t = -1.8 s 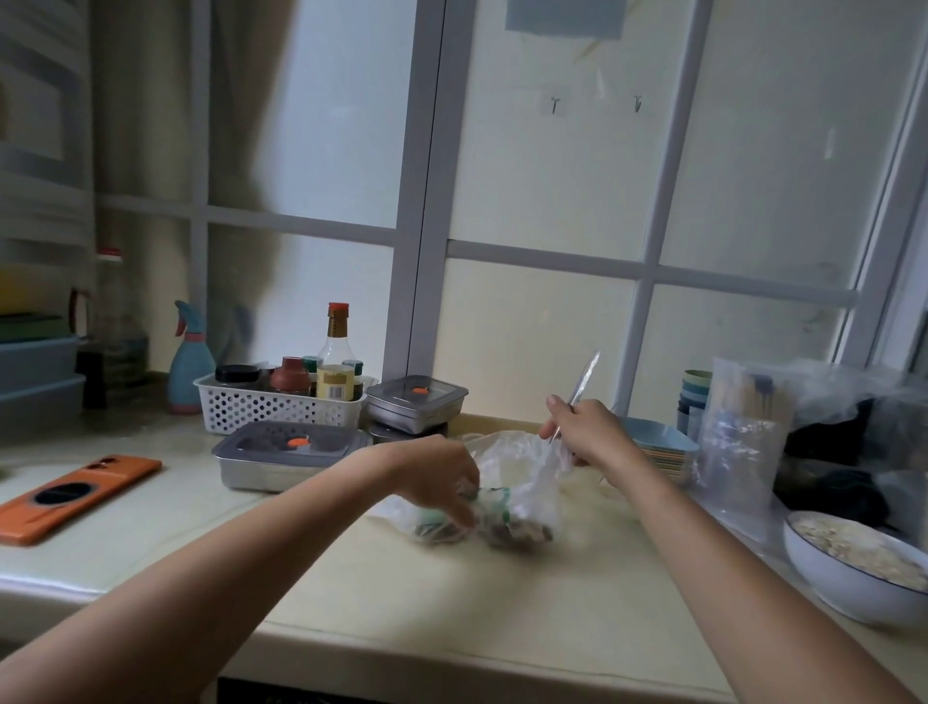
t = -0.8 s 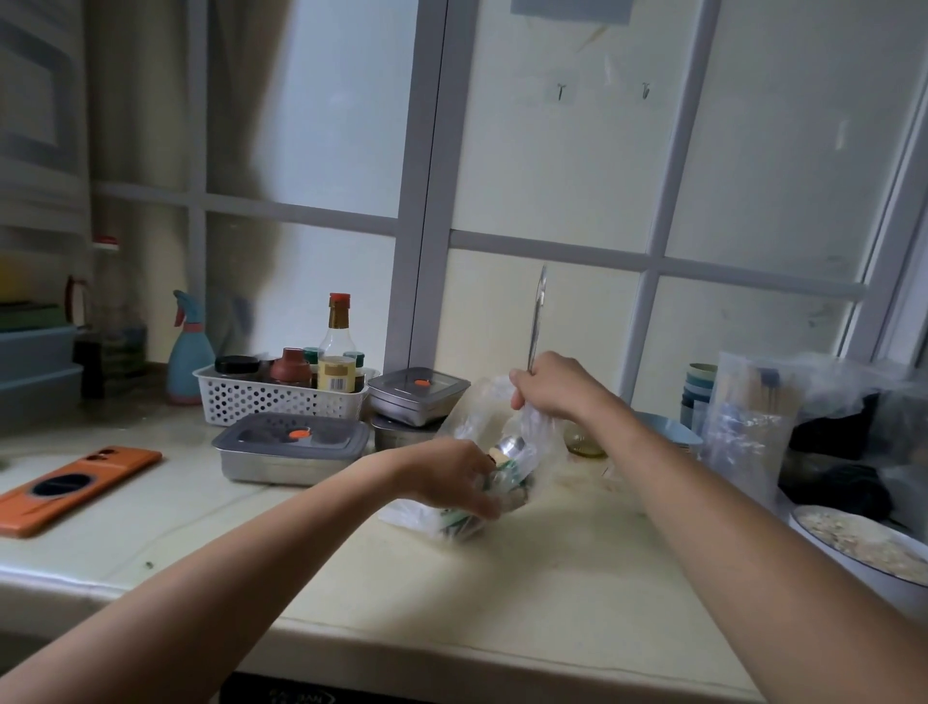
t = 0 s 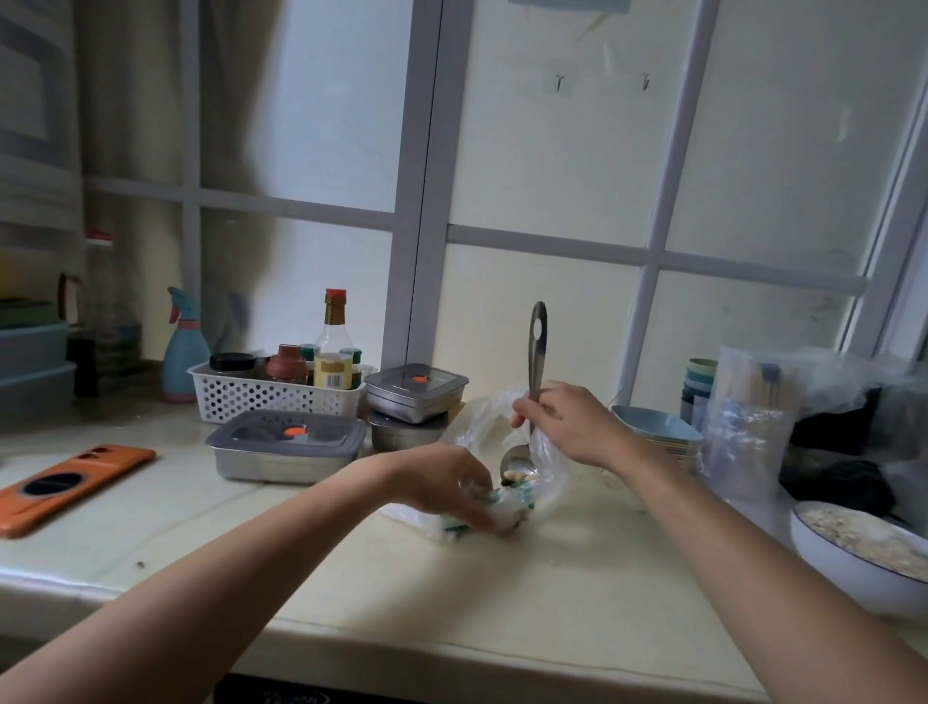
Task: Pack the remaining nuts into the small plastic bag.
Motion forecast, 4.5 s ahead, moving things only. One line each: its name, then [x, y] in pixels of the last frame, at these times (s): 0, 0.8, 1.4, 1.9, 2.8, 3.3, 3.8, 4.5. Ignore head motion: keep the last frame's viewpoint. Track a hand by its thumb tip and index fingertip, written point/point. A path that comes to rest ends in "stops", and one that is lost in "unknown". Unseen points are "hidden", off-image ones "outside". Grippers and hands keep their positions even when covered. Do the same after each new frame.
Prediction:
long-handled metal spoon: [534, 392] [564, 406] [586, 433] [578, 456] [559, 461] [587, 441] stops
large translucent plastic bag with green print: [490, 470] [501, 479] [502, 485] [516, 484] [507, 494] stops
mixed nuts and seeds: hidden [470, 498] [473, 493] [483, 498] [480, 500] [517, 474] [518, 474] [510, 471]
left hand: [500, 523]/[482, 503] [452, 482]/[404, 490] [407, 480]/[406, 456] [465, 468]/[453, 442] [471, 476]/[461, 416] [476, 481]/[477, 442] [484, 497]/[489, 437] [513, 492]/[475, 462]
right hand: [518, 400]/[514, 428] [556, 400]/[570, 432] [581, 436]/[579, 460] [591, 431]/[585, 464] [574, 446]/[564, 456] [608, 420]/[593, 437] [611, 423]/[595, 438] [602, 421]/[587, 435]

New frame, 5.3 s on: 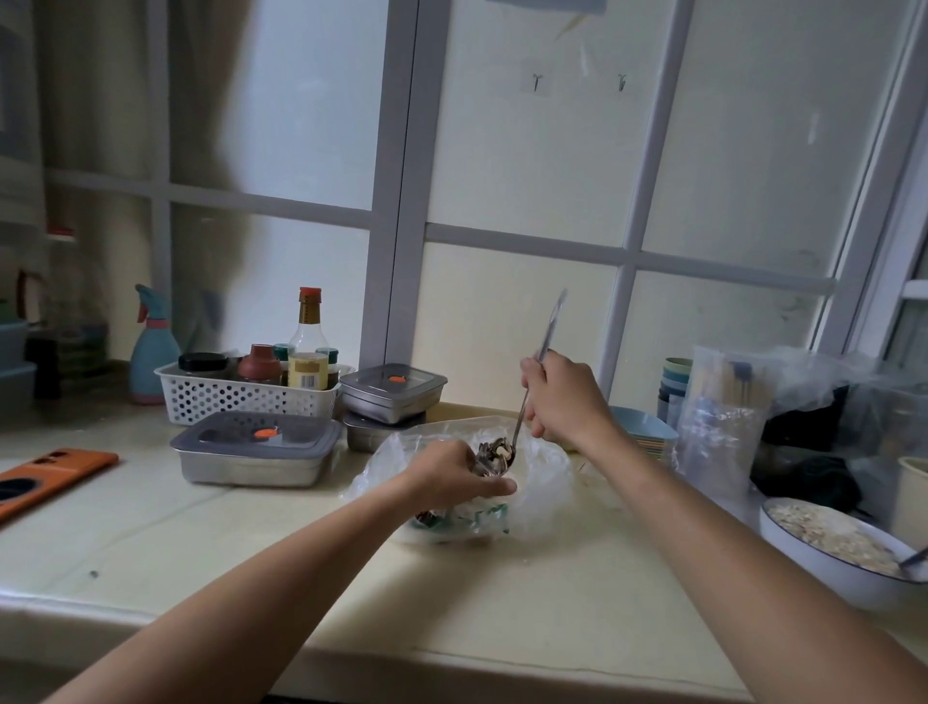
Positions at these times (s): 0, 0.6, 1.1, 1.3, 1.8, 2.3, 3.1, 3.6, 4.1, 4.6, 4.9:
long-handled metal spoon: [528, 389] [499, 380] [495, 364] [488, 370] [491, 352] [539, 385] [513, 423] [508, 433] [501, 433] [500, 440] [507, 447]
large translucent plastic bag with green print: [484, 496] [484, 496] [484, 496] [484, 496] [484, 496] [484, 496] [467, 494] [471, 514] [452, 515] [473, 509] [468, 511]
small clear plastic bag: [480, 472] [474, 484] [476, 482] [475, 482] [474, 477] [440, 464] hidden hidden [369, 499] [385, 475] [394, 461]
mixed nuts and seeds: [494, 456] [486, 449] [478, 444] [437, 510] [437, 510] [437, 510] [444, 494] [422, 515] [424, 507] [421, 508] [424, 526]
left hand: [516, 483]/[470, 483] [505, 474]/[472, 480] [510, 472]/[484, 466] [503, 464]/[479, 463] [509, 460]/[480, 454] [445, 412]/[443, 431] [427, 464]/[413, 444] [422, 454]/[412, 441] [374, 460]/[364, 467] [418, 420]/[393, 407] [406, 426]/[384, 400]
right hand: [534, 356]/[530, 385] [490, 353]/[492, 369] [482, 336]/[489, 347] [473, 338]/[479, 352] [477, 330]/[485, 342] [535, 359]/[535, 380] [518, 404]/[511, 425] [515, 406]/[508, 432] [513, 404]/[505, 430] [512, 408]/[504, 433] [523, 414]/[512, 444]

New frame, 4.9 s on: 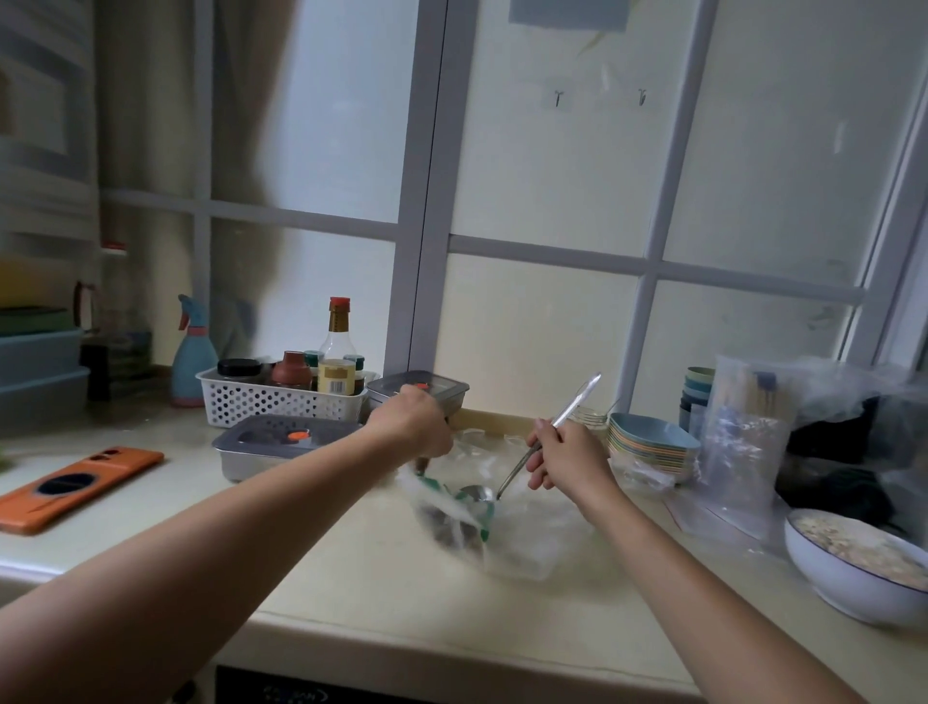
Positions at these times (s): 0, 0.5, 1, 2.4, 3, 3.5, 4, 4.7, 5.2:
long-handled metal spoon: [529, 453] [546, 468] [571, 426] [502, 371] [537, 423] [512, 435] [536, 441] [531, 469] [539, 463]
small clear plastic bag: [420, 464] [441, 471] [462, 478] [473, 482] [402, 485] [392, 482] hidden hidden hidden
mixed nuts and seeds: [450, 527] [451, 526] hidden hidden [450, 504] [450, 504] [443, 506] [456, 504] [475, 501]
left hand: [432, 431]/[411, 406] [443, 459]/[436, 438] [461, 500]/[459, 429] [494, 471]/[460, 417] [467, 476]/[470, 482] [439, 469]/[456, 476] [415, 447]/[412, 443] [438, 417]/[447, 415] [440, 426]/[445, 401]
right hand: [545, 421]/[534, 450] [571, 448]/[557, 462] [589, 409]/[576, 422] [492, 348]/[499, 364] [545, 397]/[539, 421] [524, 412]/[514, 434] [543, 401]/[540, 438] [539, 441]/[531, 467] [555, 431]/[542, 456]

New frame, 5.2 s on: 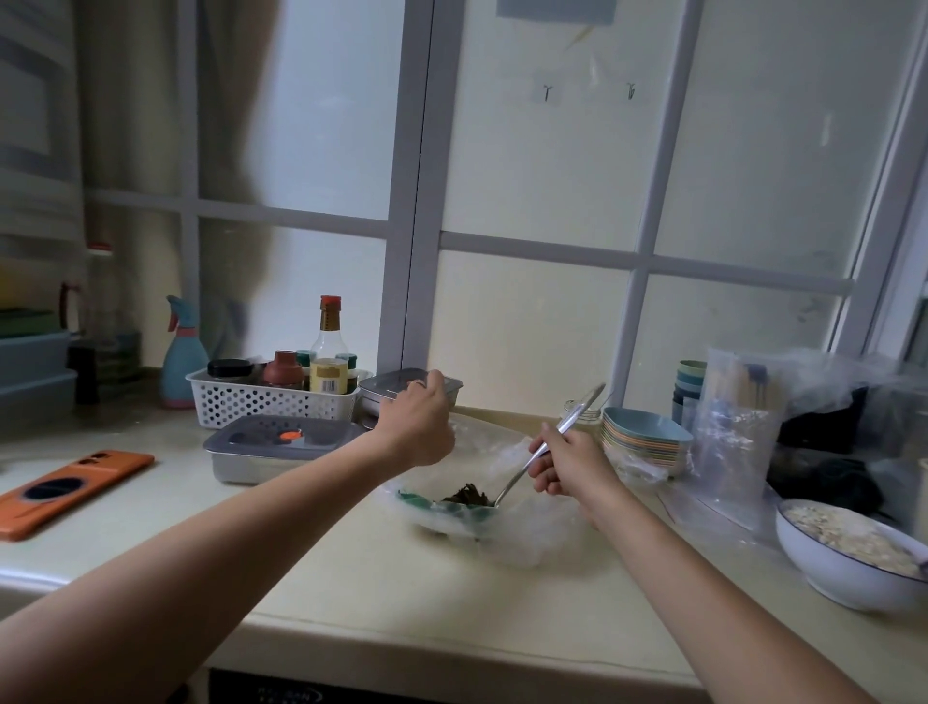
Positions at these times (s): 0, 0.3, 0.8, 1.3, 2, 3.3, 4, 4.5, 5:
long-handled metal spoon: [532, 459] [556, 438] [558, 417] [535, 407] [492, 366] [520, 456] [481, 477] stops
small clear plastic bag: hidden [453, 466] [458, 477] [464, 487] [460, 476] [445, 470] [462, 475] stops
mixed nuts and seeds: [468, 498] [487, 473] [490, 460] [490, 468] [477, 441] [443, 481] [461, 486] [461, 482] [468, 478]
left hand: [433, 423]/[437, 399] [452, 483]/[451, 419] [448, 484]/[453, 426] [473, 489]/[461, 427] [483, 468]/[454, 416] [471, 450]/[462, 448] [474, 460]/[458, 451] [479, 454]/[464, 447] [463, 442]/[466, 445]
right hand: [548, 426]/[535, 452] [573, 412]/[561, 431] [576, 390]/[563, 414] [549, 373]/[540, 401] [489, 341]/[495, 367] [525, 437]/[523, 459] [493, 451]/[483, 445] [480, 460]/[471, 449] [488, 455]/[485, 452]

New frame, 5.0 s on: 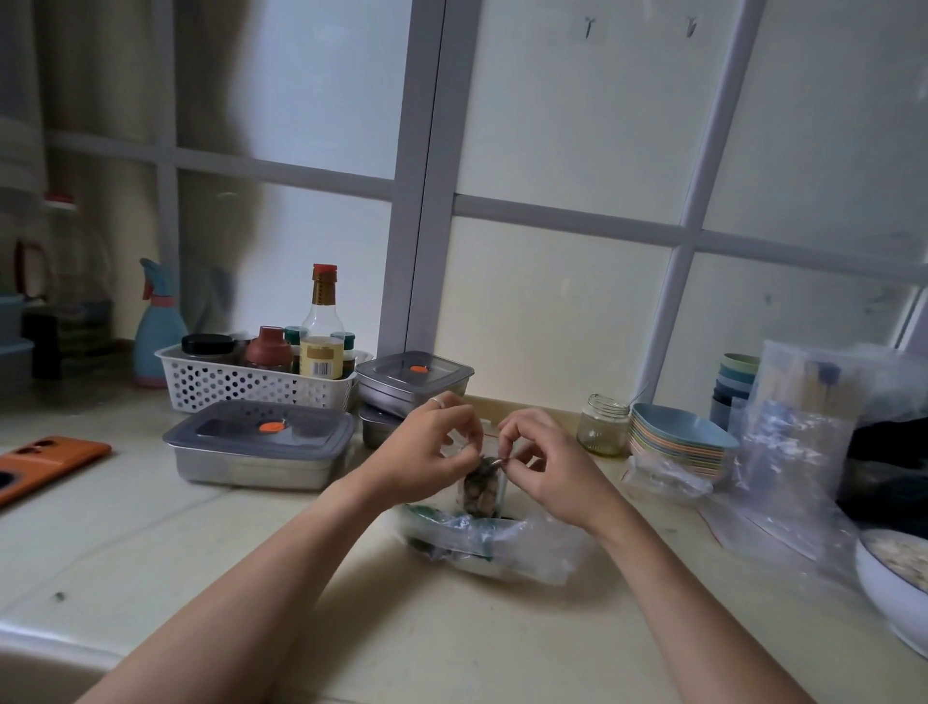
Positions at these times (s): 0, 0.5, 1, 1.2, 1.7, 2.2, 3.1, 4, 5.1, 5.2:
mixed nuts and seeds: [481, 491] [473, 488] [468, 480] [470, 476] [483, 490] [481, 490] [484, 488] stops
left hand: [476, 444]/[479, 448] [479, 440]/[471, 441] [478, 440]/[464, 434] [477, 430]/[461, 430] [489, 444]/[486, 447] [484, 452]/[485, 450] [485, 438]/[481, 448] [480, 440]/[475, 446] stops
right hand: [505, 461]/[503, 458] [502, 449]/[502, 455] [503, 443]/[499, 444] [503, 436]/[505, 432] [498, 439]/[497, 447] stops

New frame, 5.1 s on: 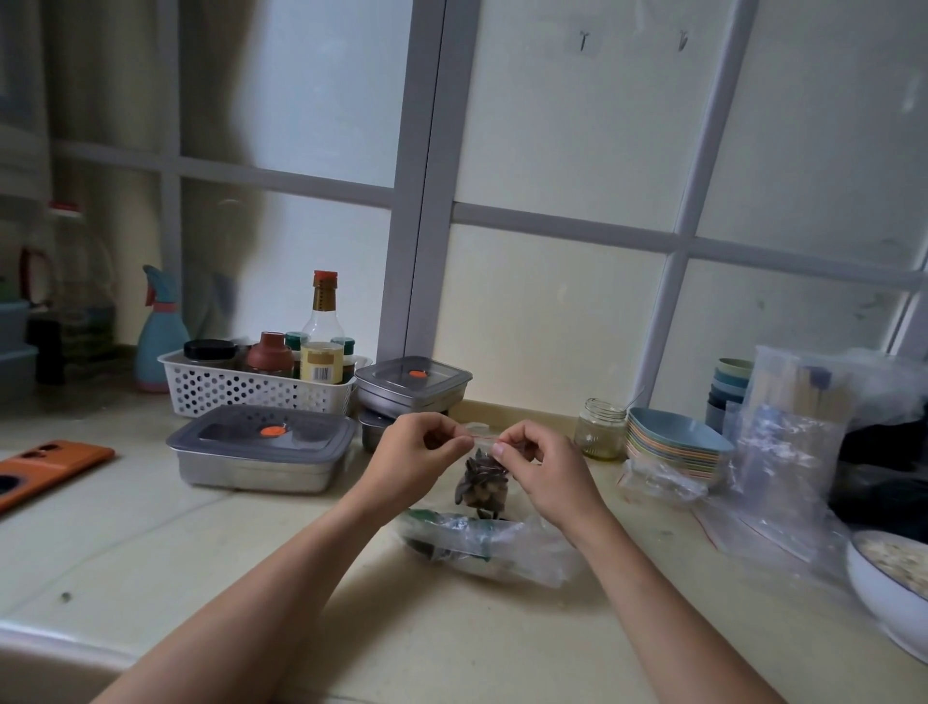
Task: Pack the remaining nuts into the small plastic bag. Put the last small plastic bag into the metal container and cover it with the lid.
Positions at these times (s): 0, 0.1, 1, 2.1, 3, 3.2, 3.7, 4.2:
small clear plastic bag: [483, 478] [482, 478] [482, 479] [475, 482] [471, 475] [480, 465] [380, 462] [351, 466]
mixed nuts and seeds: [481, 485] [481, 485] [482, 486] [475, 488] [468, 482] [477, 472] [380, 467] [351, 469]
large metal container with gray lid: [262, 447] [262, 447] [262, 447] [262, 447] [262, 447] [262, 447] [266, 451] [218, 485]
left hand: [471, 438]/[466, 447] [471, 439]/[468, 447] [473, 438]/[468, 448] [476, 435]/[474, 446] [474, 437]/[471, 442] [465, 425]/[464, 435] [253, 417]/[230, 410] [177, 426]/[179, 432]
right hand: [494, 446]/[499, 454] [493, 446]/[498, 454] [494, 446]/[496, 453] [484, 444]/[484, 452] [492, 439]/[498, 451] [464, 440]/[469, 436] [350, 401]/[360, 435] [328, 443]/[329, 445]

